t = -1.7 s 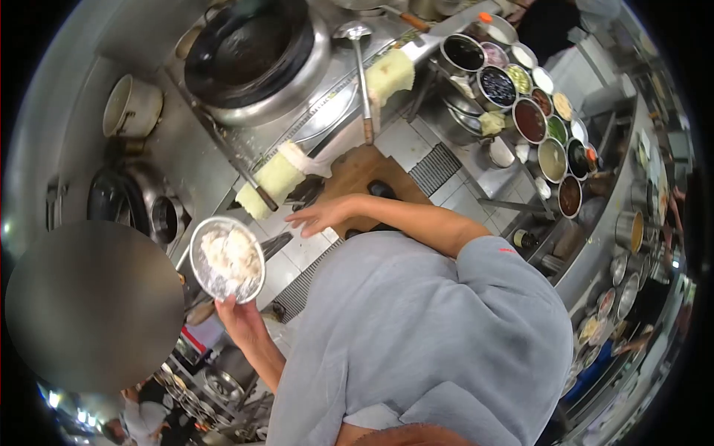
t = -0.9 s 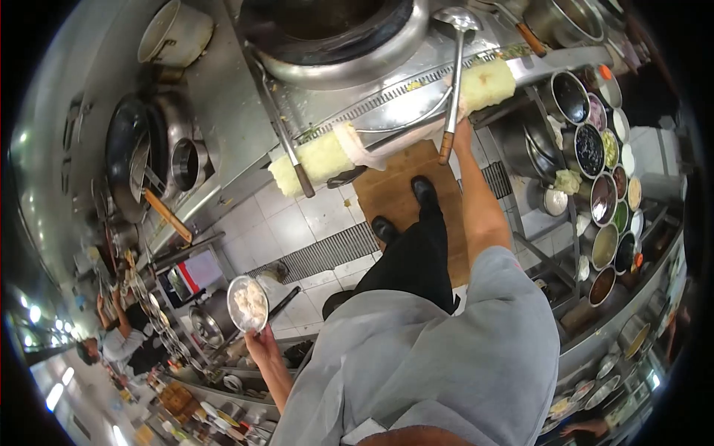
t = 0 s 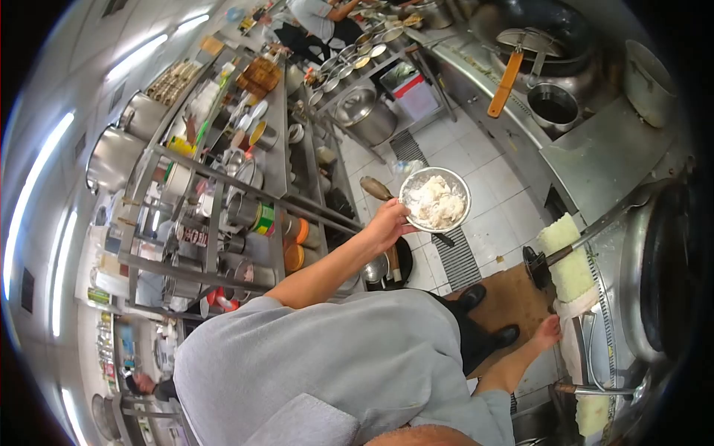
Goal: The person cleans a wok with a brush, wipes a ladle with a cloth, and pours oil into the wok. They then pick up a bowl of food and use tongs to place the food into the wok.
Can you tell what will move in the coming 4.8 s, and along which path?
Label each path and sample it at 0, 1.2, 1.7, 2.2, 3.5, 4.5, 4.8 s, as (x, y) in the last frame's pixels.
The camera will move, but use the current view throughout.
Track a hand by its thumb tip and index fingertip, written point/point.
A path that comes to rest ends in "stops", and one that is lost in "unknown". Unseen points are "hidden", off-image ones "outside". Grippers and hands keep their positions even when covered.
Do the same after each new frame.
metal bowl of flour-coated food: (435, 200) (473, 219) (499, 230) (504, 238) (475, 225) stops
left hand: (409, 210)/(415, 201) (446, 226)/(455, 216) (471, 234)/(482, 221) (478, 243)/(488, 230) (449, 230)/(458, 216) stops
right hand: (561, 334)/(564, 322) (567, 331)/(572, 325) (564, 331)/(568, 325) (565, 383)/(566, 390) (566, 337)/(571, 330) stops

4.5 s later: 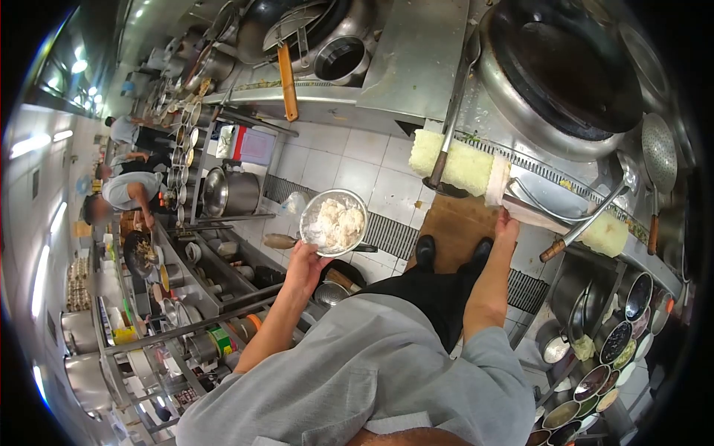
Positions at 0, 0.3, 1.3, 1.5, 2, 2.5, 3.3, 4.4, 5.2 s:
metal bowl of flour-coated food: (334, 223) (335, 222) (338, 221) (337, 222) (339, 222) (344, 223) (376, 208) (368, 196) (394, 242)
left hand: (316, 244)/(318, 231) (316, 244)/(318, 231) (319, 244)/(321, 230) (319, 245)/(321, 231) (320, 245)/(323, 230) (325, 246)/(328, 232) (354, 236)/(355, 217) (346, 224)/(350, 207) (359, 248)/(372, 231)
right hand: (516, 208)/(516, 203) (519, 211)/(515, 205) (523, 210)/(519, 203) (523, 209)/(520, 202) (519, 209)/(518, 203) (511, 210)/(520, 203) (559, 227)/(563, 227) (567, 238)/(584, 232) (460, 394)/(471, 395)

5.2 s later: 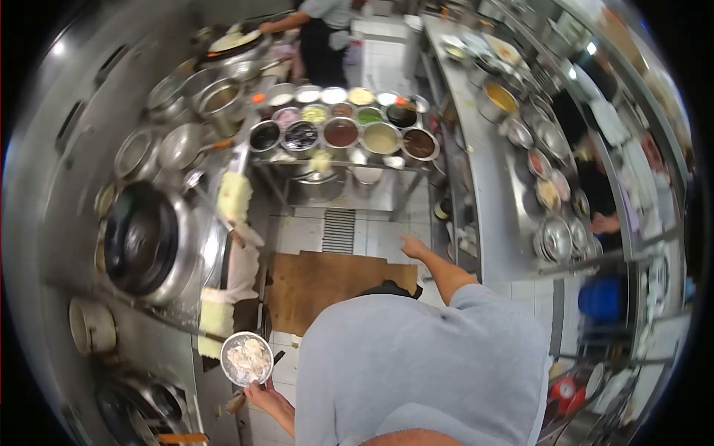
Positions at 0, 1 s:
metal bowl of flour-coated food: (247, 359) (466, 203)
left hand: (253, 381)/(244, 374) (457, 220)/(445, 200)
right hand: (402, 248)/(401, 236) (473, 210)/(458, 206)

